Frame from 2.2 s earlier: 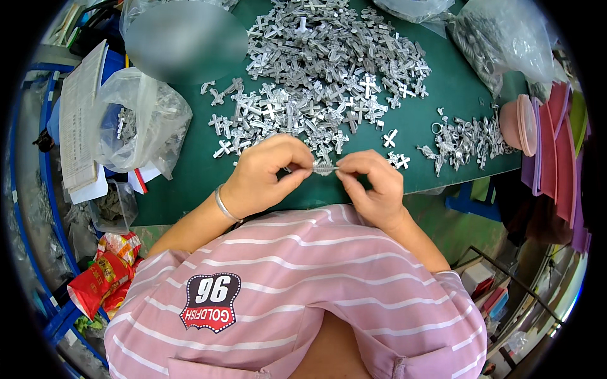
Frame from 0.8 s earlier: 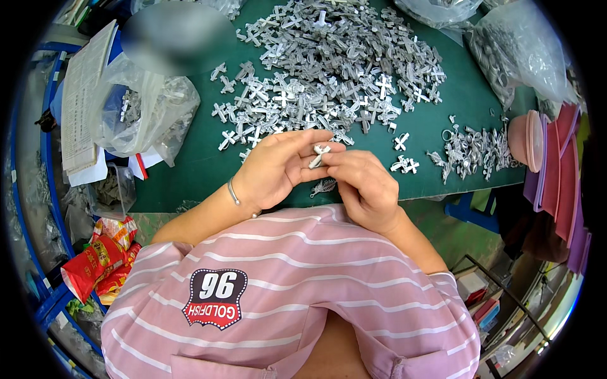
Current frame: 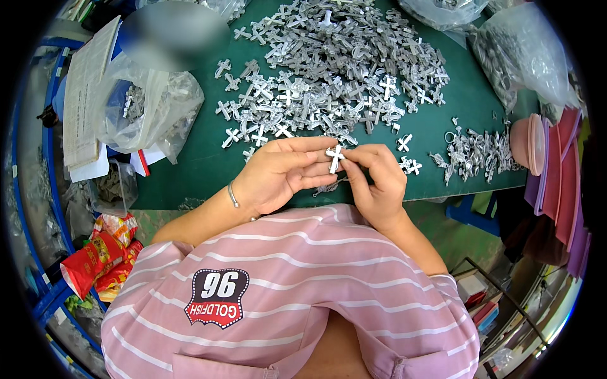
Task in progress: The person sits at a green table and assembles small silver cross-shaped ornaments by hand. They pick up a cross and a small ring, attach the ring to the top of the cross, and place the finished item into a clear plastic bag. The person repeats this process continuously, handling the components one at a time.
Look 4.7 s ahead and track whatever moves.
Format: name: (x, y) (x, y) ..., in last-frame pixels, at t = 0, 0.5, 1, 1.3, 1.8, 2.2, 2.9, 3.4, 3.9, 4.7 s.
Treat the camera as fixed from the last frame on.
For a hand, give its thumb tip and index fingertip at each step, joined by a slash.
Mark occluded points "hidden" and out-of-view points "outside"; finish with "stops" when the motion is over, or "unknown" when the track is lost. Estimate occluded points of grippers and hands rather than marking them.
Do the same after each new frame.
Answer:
silver cross: hidden hidden hidden hidden hidden hidden hidden (347, 124) (340, 153) hidden
handful of silver crosses: hidden hidden (303, 152) (301, 149) (300, 155) (311, 161) (308, 155) (316, 168) (312, 166) (308, 167)
left hand: (315, 152)/(334, 142) (316, 151)/(334, 143) (303, 141)/(321, 133) (311, 152)/(320, 136) (322, 153)/(327, 151) (314, 140)/(329, 149) (324, 155)/(330, 151) (321, 153)/(328, 152) (320, 146)/(326, 147) (311, 146)/(321, 151)
right hand: (347, 163)/(348, 154) (352, 160)/(353, 153) (350, 157)/(356, 150) (353, 161)/(359, 157) (352, 166)/(365, 163) (356, 164)/(357, 156) (355, 163)/(363, 159) (358, 134)/(359, 120) (356, 145)/(347, 136) (337, 138)/(342, 126)

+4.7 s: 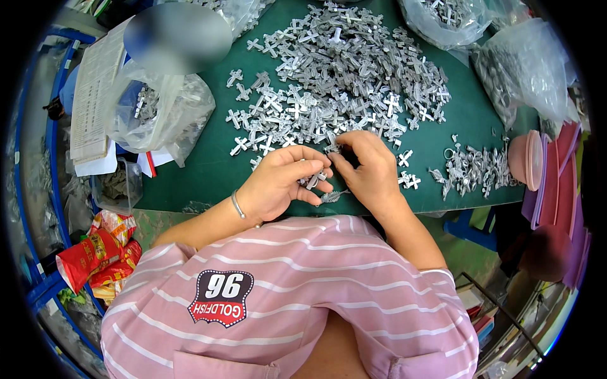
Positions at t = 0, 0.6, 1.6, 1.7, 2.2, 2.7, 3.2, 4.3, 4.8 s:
silver cross: (333, 147) (334, 161) hidden hidden hidden hidden hidden hidden hidden
handful of silver crosses: (312, 178) (310, 175) (291, 173) (294, 175) (208, 136) (112, 126) (286, 154) (296, 163) (292, 168)
left hand: (317, 158)/(326, 163) (316, 156)/(323, 159) (302, 150)/(307, 156) (306, 152)/(311, 157) (226, 123)/(231, 116) (125, 106)/(123, 104) (309, 155)/(311, 151) (288, 134)/(310, 145) (298, 145)/(302, 148)
right hand: (341, 152)/(346, 140) (347, 169)/(357, 138) (327, 148)/(335, 137) (329, 151)/(337, 137) (339, 147)/(337, 138) (342, 148)/(342, 138) (343, 148)/(342, 141) (357, 149)/(356, 140) (345, 154)/(346, 145)

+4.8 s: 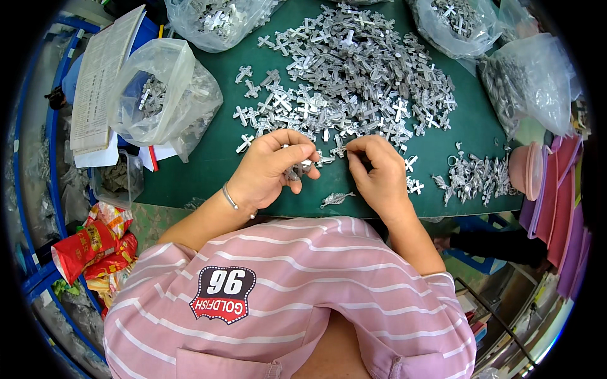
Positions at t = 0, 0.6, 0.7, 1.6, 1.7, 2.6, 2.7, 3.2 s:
silver cross: (339, 148) (332, 158) (333, 157) hidden hidden hidden hidden hidden
handful of silver crosses: (299, 168) (301, 172) (301, 172) (363, 120) hidden hidden hidden hidden
left hand: (306, 146)/(310, 149) (316, 150)/(320, 151) (315, 150)/(319, 151) (375, 151)/(386, 143) (375, 147)/(387, 140) (285, 172)/(280, 134) (291, 164)/(288, 137) (312, 113)/(312, 109)
right hand: (352, 156)/(353, 148) (344, 164)/(353, 139) (347, 164)/(355, 140) (382, 117)/(358, 111) (380, 108)/(366, 107) outside outside (398, 136)/(406, 126)

